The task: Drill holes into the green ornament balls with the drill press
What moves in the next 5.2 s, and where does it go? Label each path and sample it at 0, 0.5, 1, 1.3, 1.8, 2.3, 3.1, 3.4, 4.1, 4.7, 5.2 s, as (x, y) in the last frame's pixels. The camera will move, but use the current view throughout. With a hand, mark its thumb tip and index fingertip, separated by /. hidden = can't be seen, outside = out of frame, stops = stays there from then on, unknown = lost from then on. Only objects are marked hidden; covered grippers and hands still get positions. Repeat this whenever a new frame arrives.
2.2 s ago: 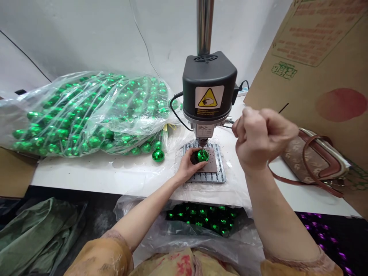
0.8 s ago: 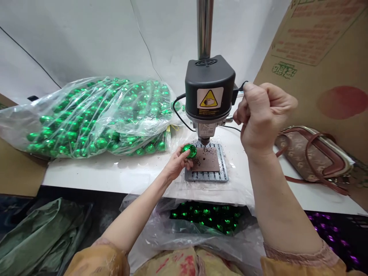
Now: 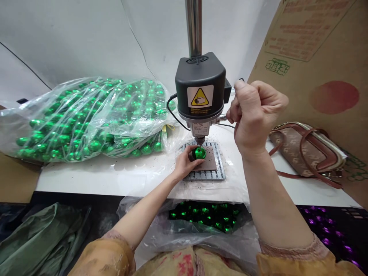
drill press feed lever: (229, 117) (228, 121) (227, 123) (227, 126) (227, 128) (227, 116) (225, 116) (226, 116) (227, 115) (226, 116) (227, 119)
shiny green ornament ball: (195, 154) (200, 155) (201, 154) (201, 154) (201, 155) (203, 181) hidden hidden hidden hidden hidden
right hand: (243, 78)/(243, 113) (238, 97)/(244, 128) (238, 117)/(247, 142) (236, 126)/(244, 148) (231, 134)/(242, 153) (234, 81)/(241, 112) (235, 87)/(238, 117) (235, 86)/(239, 117) (235, 88)/(240, 118) stops

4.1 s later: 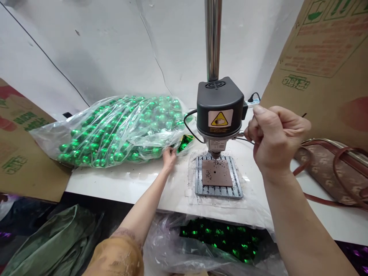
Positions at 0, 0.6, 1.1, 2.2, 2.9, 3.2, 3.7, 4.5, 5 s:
drill press feed lever: (247, 133) (246, 134) (248, 137) (248, 136) (247, 141) (247, 142) (246, 143) (247, 134) (246, 137)
shiny green ornament ball: hidden hidden (193, 150) (215, 166) (216, 168) (217, 168) (217, 168) (228, 226) hidden
left hand: (175, 148)/(176, 152) (189, 148)/(190, 146) (189, 145)/(192, 144) (217, 171)/(213, 159) (221, 175)/(215, 162) (221, 175)/(215, 162) (221, 175)/(215, 162) (237, 247)/(231, 218) (193, 145)/(196, 142)
right hand: (254, 109)/(261, 137) (255, 110)/(260, 138) (256, 109)/(263, 139) (263, 107)/(265, 137) (259, 130)/(268, 157) (259, 135)/(267, 160) (255, 146)/(264, 168) (256, 107)/(264, 135) (256, 111)/(262, 139)

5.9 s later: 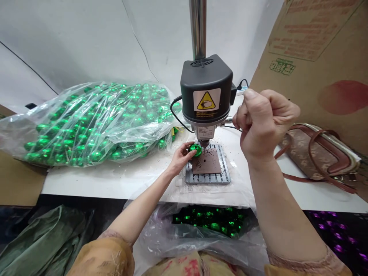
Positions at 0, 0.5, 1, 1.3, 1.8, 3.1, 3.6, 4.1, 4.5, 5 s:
shiny green ornament ball: (195, 150) (205, 156) (206, 158) (207, 157) (207, 157) hidden hidden hidden hidden hidden
shiny green ornament ball: hidden hidden hidden hidden hidden hidden (185, 143) (190, 151) (192, 153) (200, 154)
left hand: (197, 150)/(195, 143) (208, 160)/(203, 148) (211, 163)/(204, 150) (211, 163)/(205, 150) (211, 162)/(205, 150) (187, 133)/(186, 129) (182, 136)/(184, 133) (186, 144)/(192, 145) (195, 151)/(192, 148) (204, 156)/(199, 147)
right hand: (248, 90)/(253, 123) (250, 89)/(254, 123) (246, 107)/(254, 137) (247, 119)/(255, 145) (241, 133)/(250, 153) (245, 92)/(254, 126) (250, 92)/(253, 126) (248, 94)/(252, 127) (248, 94)/(252, 127) (252, 94)/(254, 128)

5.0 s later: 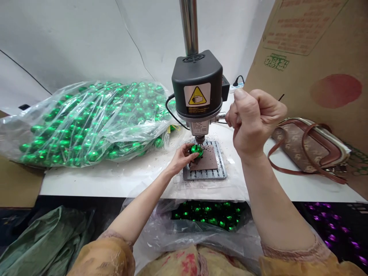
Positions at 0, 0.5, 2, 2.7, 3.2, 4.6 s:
left hand: (200, 152)/(195, 145) (206, 157)/(200, 146) (207, 158)/(201, 147) (180, 147)/(184, 147) (181, 132)/(182, 126) (206, 161)/(200, 148)
right hand: (240, 89)/(244, 122) (238, 90)/(243, 123) (236, 102)/(243, 132) (236, 85)/(239, 116) (235, 89)/(240, 120) (241, 88)/(237, 118)

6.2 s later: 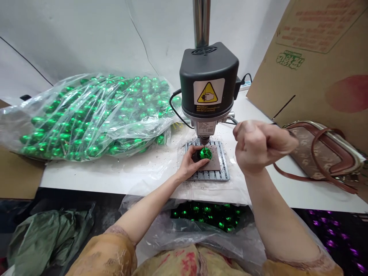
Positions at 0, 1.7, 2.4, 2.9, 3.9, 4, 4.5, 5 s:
drill press feed lever: hidden (236, 115) (237, 116) (238, 117) (237, 122) stops
shiny green ornament ball: hidden hidden (192, 147) (198, 151) (205, 154) stops
left hand: (210, 159)/(203, 148) (177, 128)/(178, 122) (192, 148)/(190, 141) (200, 153)/(197, 144) (210, 160)/(204, 147) stops

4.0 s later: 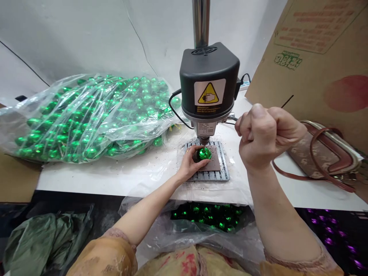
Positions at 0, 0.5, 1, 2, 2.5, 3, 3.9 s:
drill press feed lever: (237, 123) (237, 125) (238, 123) (237, 111) (238, 112) (239, 113) (242, 116)
shiny green ornament ball: hidden hidden hidden hidden hidden (176, 132) (201, 152)
left hand: (210, 160)/(204, 147) (210, 160)/(204, 148) (210, 159)/(203, 148) (179, 132)/(184, 126) (181, 121)/(180, 115) (180, 131)/(179, 123) (204, 158)/(201, 144)
right hand: (256, 106)/(263, 139) (250, 125)/(258, 149) (252, 102)/(258, 137) (255, 67)/(255, 109) (256, 68)/(257, 109) (259, 63)/(257, 111) (267, 65)/(259, 113)

